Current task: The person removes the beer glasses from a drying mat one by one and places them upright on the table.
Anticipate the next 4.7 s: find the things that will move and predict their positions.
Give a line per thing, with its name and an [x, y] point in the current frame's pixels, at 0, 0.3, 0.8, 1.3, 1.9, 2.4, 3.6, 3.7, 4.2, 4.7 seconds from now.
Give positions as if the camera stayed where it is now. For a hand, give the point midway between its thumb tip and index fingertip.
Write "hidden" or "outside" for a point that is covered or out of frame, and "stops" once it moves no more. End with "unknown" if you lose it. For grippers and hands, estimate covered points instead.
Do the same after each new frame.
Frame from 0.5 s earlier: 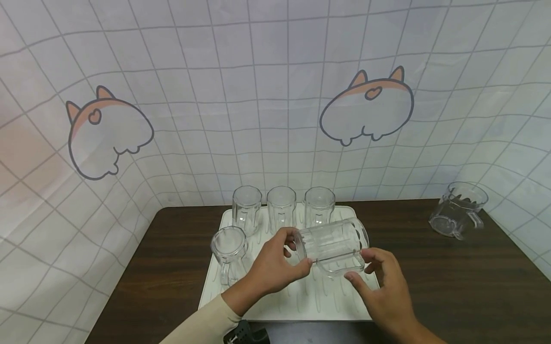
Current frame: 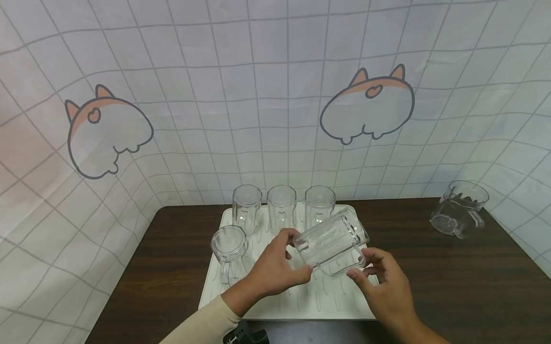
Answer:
clear beer glass with handle: [331, 240] [332, 241] [329, 246] [326, 248] [327, 249] [340, 243] [381, 224] [384, 223] [394, 220] [405, 215]
left hand: [305, 248] [307, 252] [310, 258] [314, 258] [315, 255] [310, 253] [252, 251] [242, 250] [210, 250] [211, 266]
right hand: [350, 259] [348, 262] [339, 266] [332, 271] [332, 274] [346, 270] [387, 250] [390, 249] [401, 245] [411, 241]

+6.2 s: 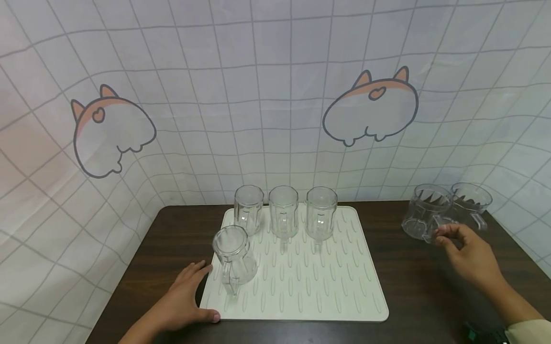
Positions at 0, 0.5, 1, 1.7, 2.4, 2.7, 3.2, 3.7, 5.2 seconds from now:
right hand: [431, 232] [434, 230] [441, 229] [412, 229] [350, 245] [332, 249] [309, 256] [291, 261] [243, 278]

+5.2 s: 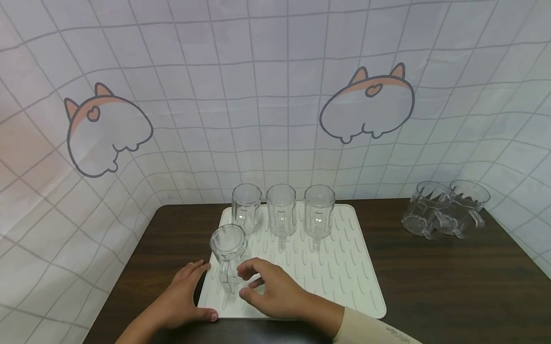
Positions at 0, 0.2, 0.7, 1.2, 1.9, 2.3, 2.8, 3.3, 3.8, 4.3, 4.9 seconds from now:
clear beer glass with handle: [232, 252] [232, 252] [232, 252] [233, 250] [248, 245] [264, 245] [286, 245] [299, 246] stops
right hand: [240, 277] [235, 278] [229, 283] [229, 282] [247, 273] [264, 273] [286, 273] [298, 274] [305, 274] stops

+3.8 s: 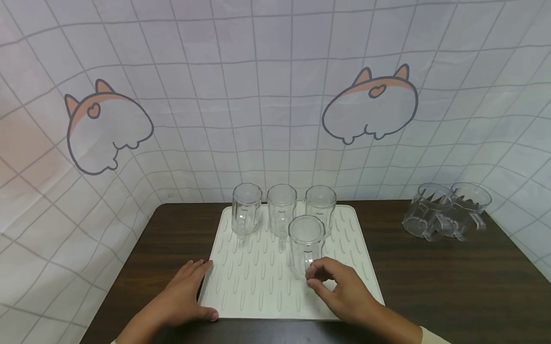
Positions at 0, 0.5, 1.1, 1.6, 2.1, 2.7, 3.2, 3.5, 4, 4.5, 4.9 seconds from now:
clear beer glass with handle: [307, 247] [303, 247] [304, 246] [303, 248] [301, 251] stops
left hand: [219, 283] [237, 256] [260, 252] [274, 244] [282, 237] [280, 243] [277, 246] [275, 248] [276, 252] [279, 257] [284, 260]
right hand: [306, 275] [307, 276] [308, 274] [308, 274] [302, 276] [304, 274] [314, 265] [318, 266] [320, 267] [312, 270] [306, 274]

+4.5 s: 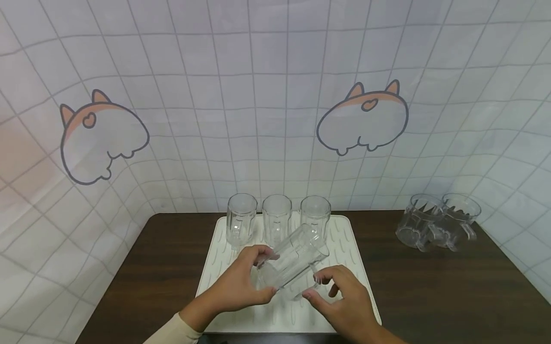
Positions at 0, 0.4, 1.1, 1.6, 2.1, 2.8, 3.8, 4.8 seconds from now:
clear beer glass with handle: [293, 259] [295, 261] [293, 261] [295, 261] [318, 257] [348, 247] [383, 225] [387, 220]
left hand: [274, 267] [279, 270] [284, 271] [284, 270] [262, 272] [229, 278] [215, 294] [215, 296]
right hand: [308, 280] [302, 284] [296, 289] [298, 289] [320, 284] [354, 275] [387, 250] [391, 241]

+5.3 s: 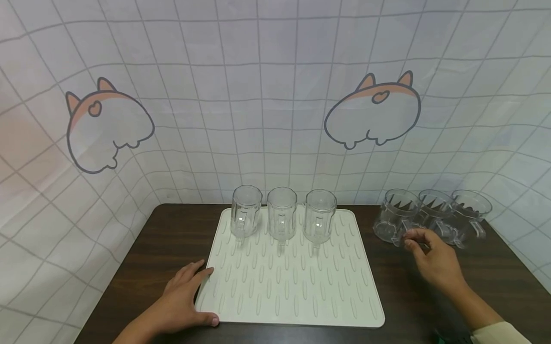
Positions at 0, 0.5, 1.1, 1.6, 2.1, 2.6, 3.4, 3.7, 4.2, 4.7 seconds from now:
clear beer glass with handle: [319, 217] [319, 217] [319, 217] [319, 217] [319, 217] [319, 215] [325, 221] [331, 227] [334, 240] [333, 246]
right hand: [400, 235] [400, 234] [355, 236] [329, 235] [317, 235] [313, 236] [322, 244] [329, 251] [333, 267] [331, 273]

